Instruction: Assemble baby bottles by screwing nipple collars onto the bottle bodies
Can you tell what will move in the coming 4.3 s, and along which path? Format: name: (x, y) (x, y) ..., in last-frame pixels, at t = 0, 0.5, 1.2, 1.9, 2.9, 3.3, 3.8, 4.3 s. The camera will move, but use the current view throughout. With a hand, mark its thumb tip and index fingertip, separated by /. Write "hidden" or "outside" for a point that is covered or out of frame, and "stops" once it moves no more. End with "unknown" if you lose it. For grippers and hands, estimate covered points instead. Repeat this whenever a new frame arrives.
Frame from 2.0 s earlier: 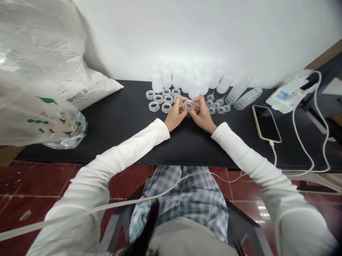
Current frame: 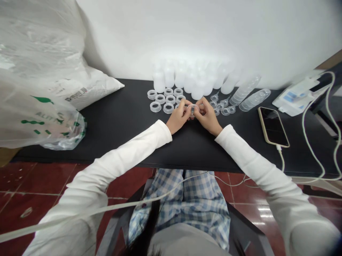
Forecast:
left hand: (196, 107)/(191, 108) (195, 105)/(194, 102) (197, 108)/(189, 104) (197, 107)/(191, 106) (195, 105)/(192, 105) (196, 106)/(192, 107) (197, 109)/(191, 105) (195, 107)/(188, 103)

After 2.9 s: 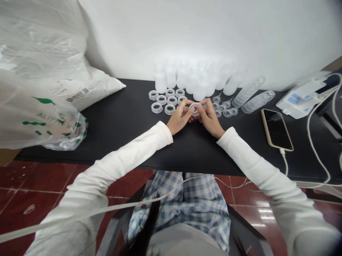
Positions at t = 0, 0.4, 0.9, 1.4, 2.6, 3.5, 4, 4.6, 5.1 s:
clear silicone nipple: (195, 110) (194, 111) (195, 109) (195, 110) (203, 107) stops
frosted baby bottle body: (161, 82) (161, 82) (161, 82) (161, 82) (155, 75) (185, 107) stops
left hand: (197, 106)/(194, 106) (198, 107)/(193, 109) (199, 110)/(193, 106) (197, 109)/(190, 104) (163, 73)/(153, 64) (180, 112)/(193, 100) (181, 114)/(193, 100) (177, 110)/(193, 99) (180, 112)/(187, 103)
right hand: (197, 106)/(198, 108) (195, 108)/(200, 110) (195, 109)/(198, 107) (203, 103)/(200, 101) (198, 105)/(199, 105) (201, 111)/(200, 112) (200, 111)/(199, 113) (196, 114)/(197, 110) (200, 111)/(197, 111)

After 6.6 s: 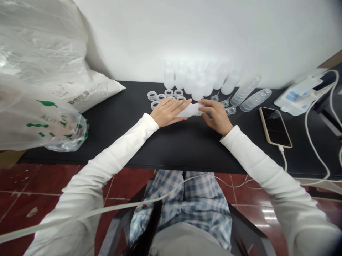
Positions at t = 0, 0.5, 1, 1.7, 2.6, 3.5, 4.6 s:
left hand: (184, 118)/(190, 101) (179, 110)/(193, 105) (184, 118)/(191, 100) (184, 115)/(192, 101) (185, 118)/(191, 101) (186, 119)/(195, 106) (187, 120)/(191, 103)
right hand: (201, 112)/(195, 108) (194, 118)/(195, 105) (197, 114)/(193, 105) (194, 116)/(194, 104) (196, 114)/(192, 107) (201, 111)/(195, 108) (196, 117)/(194, 113)

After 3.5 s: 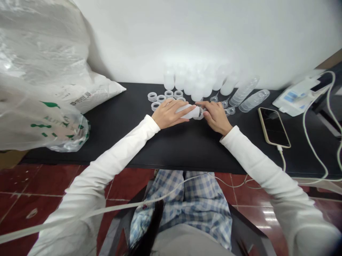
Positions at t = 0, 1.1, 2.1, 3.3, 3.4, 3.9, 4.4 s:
translucent screw collar ring: (199, 112) (197, 112) (196, 110) (197, 111) (197, 112) (197, 111) (193, 105)
clear silicone nipple: (204, 112) hidden (204, 110) (204, 112) (203, 112) (202, 108) (200, 105)
frosted baby bottle body: (185, 112) (184, 112) (183, 111) (185, 112) (185, 112) (185, 111) (181, 107)
left hand: (185, 119)/(194, 106) (187, 121)/(191, 104) (186, 118)/(191, 103) (185, 118)/(193, 109) (185, 117)/(194, 110) (184, 115)/(194, 110) (183, 114)/(187, 99)
right hand: (201, 112)/(195, 109) (196, 117)/(193, 114) (194, 119)/(195, 106) (194, 113)/(195, 110) (195, 112)/(196, 112) (197, 108)/(200, 113) (256, 90)/(267, 84)

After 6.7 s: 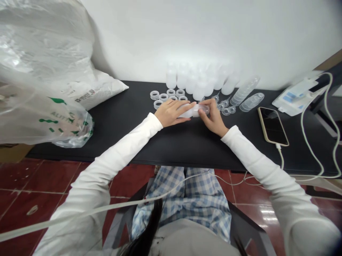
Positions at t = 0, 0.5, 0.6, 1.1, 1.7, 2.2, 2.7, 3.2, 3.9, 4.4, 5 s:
translucent screw collar ring: (196, 110) (189, 97) (172, 80) (141, 70) (146, 68) stops
clear silicone nipple: (203, 110) (195, 95) (176, 75) (139, 62) (143, 61) stops
frosted baby bottle body: (184, 111) (178, 99) (163, 86) (146, 82) (150, 81) stops
clear dome bottle cap: (204, 110) (196, 95) (177, 74) (139, 61) (143, 59) stops
translucent screw collar ring: (155, 95) (155, 95) (155, 95) (155, 95) (154, 95) (164, 94) (188, 104) (191, 104) (194, 109) (192, 107) (195, 108)
clear silicone nipple: (203, 106) (203, 106) (203, 106) (203, 106) (204, 108) (198, 113) (195, 105) (193, 104) (194, 110) stops
left hand: (188, 119)/(194, 103) (180, 105)/(181, 90) (169, 91)/(161, 74) (149, 77)/(138, 69) (155, 96)/(152, 89) (163, 86)/(164, 89) (191, 101)/(188, 103) (194, 103)/(188, 102) (197, 107)/(193, 107) (195, 109)/(191, 106) (197, 112)/(190, 105)
right hand: (199, 111)/(198, 104) (201, 107)/(197, 103) (200, 108)/(197, 106) (202, 110)/(199, 105) (200, 110)/(200, 106) (196, 112)/(192, 109) (195, 107)/(198, 105) (194, 105)/(195, 104) (192, 109)/(193, 110) (191, 110)/(192, 107) (193, 111)/(194, 105)

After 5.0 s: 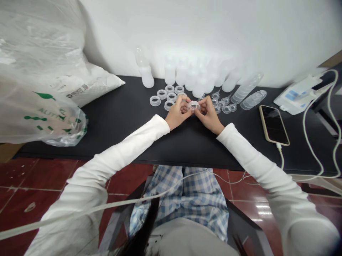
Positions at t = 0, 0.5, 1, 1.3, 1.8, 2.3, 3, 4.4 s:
translucent screw collar ring: (194, 106) (194, 106) (194, 106) (194, 106) (194, 108) (192, 104) (195, 110) (200, 102)
clear silicone nipple: (194, 107) (194, 107) (194, 107) (194, 107) (194, 110) (193, 106) (200, 107) (207, 102)
frosted baby bottle body: (170, 73) (170, 73) (170, 73) (170, 73) (170, 73) (170, 73) (170, 73) (184, 103)
left hand: (196, 109)/(190, 103) (198, 109)/(189, 104) (197, 108)/(189, 104) (197, 108)/(189, 104) (197, 107)/(190, 106) (194, 104)/(191, 100) (174, 85)/(168, 72) (181, 110)/(186, 95)
right hand: (193, 109)/(193, 102) (193, 107)/(197, 107) (192, 108)/(200, 108) (192, 107)/(200, 108) (194, 106)/(199, 110) (199, 102)/(199, 105) (201, 99)/(199, 107) (206, 101)/(203, 96)

